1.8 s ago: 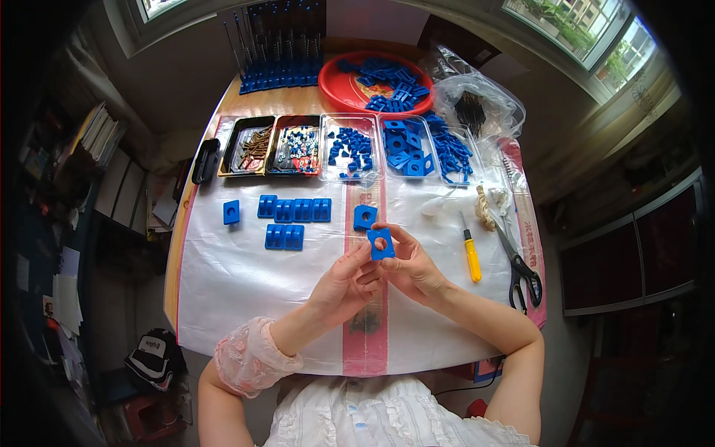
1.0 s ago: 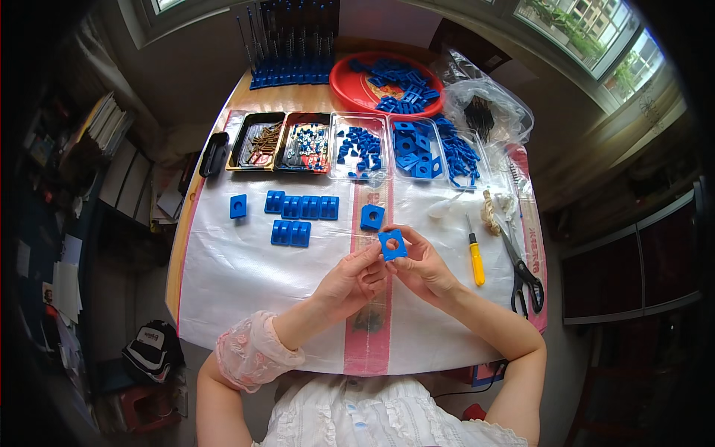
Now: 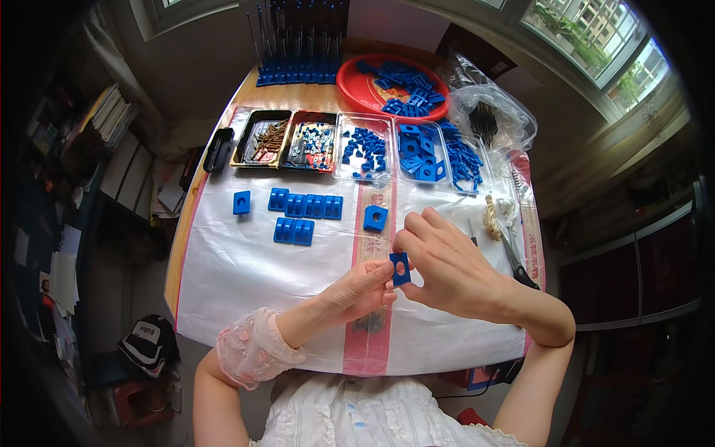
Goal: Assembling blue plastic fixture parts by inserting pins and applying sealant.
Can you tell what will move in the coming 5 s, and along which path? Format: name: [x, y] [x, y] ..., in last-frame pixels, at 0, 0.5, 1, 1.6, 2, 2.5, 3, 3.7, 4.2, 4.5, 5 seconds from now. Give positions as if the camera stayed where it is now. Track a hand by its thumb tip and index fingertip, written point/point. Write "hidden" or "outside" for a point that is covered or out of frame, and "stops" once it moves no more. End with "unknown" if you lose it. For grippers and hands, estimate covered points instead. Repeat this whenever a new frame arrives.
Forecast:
blue square plate with round hole: [400, 268] [404, 268] [428, 252] [423, 250] [408, 259] [400, 261] stops
blue ribbed bracket block: [303, 232] [303, 232] [304, 231] [377, 241] [395, 261] stops
left hand: [389, 259]/[406, 267] [388, 253]/[409, 267] [302, 228]/[286, 224] [372, 246]/[373, 236] [383, 256]/[399, 261] stops
right hand: [408, 287]/[411, 253] [411, 282]/[414, 255] [432, 268]/[437, 242] [426, 267]/[430, 238] [411, 277]/[415, 248] [405, 276]/[405, 247] stops

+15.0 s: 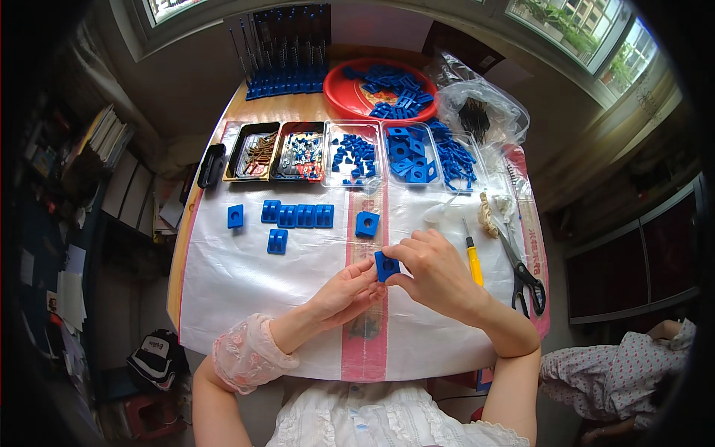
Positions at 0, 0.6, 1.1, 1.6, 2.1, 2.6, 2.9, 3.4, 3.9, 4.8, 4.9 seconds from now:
left hand: [376, 266]/[390, 259] [377, 272]/[388, 260] [376, 276]/[393, 255] [381, 271]/[393, 262] [382, 275]/[393, 260] [382, 279]/[393, 263] [383, 278]/[395, 263] [382, 279]/[394, 266] [382, 277]/[394, 266] [385, 283]/[397, 267] [386, 286]/[398, 267]
right hand: [395, 280]/[390, 256] [396, 283]/[390, 260] [395, 279]/[393, 261] [394, 281]/[394, 264] [396, 282]/[391, 263] [396, 283]/[390, 263] [396, 283]/[391, 264] [394, 284]/[397, 271] [394, 283]/[395, 266] [407, 266]/[399, 267] [402, 270]/[394, 272]

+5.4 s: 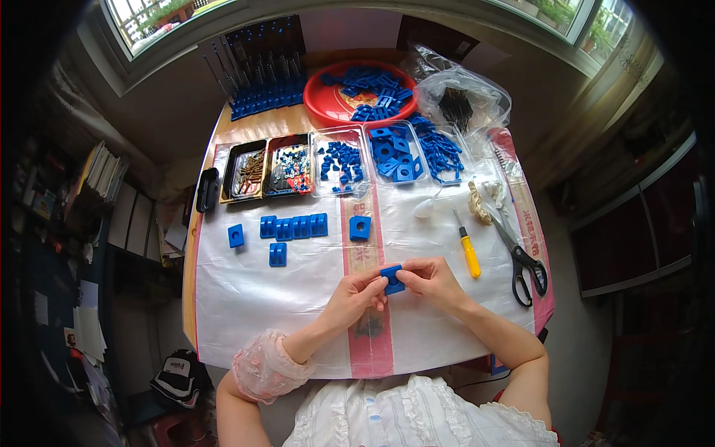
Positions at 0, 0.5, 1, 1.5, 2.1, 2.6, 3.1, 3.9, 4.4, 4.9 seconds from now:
left hand: [384, 280]/[396, 267] [384, 277]/[395, 268] [385, 279]/[397, 268] [386, 279]/[398, 269] [386, 280]/[397, 268] [386, 282]/[397, 268] [392, 291]/[399, 268] stops

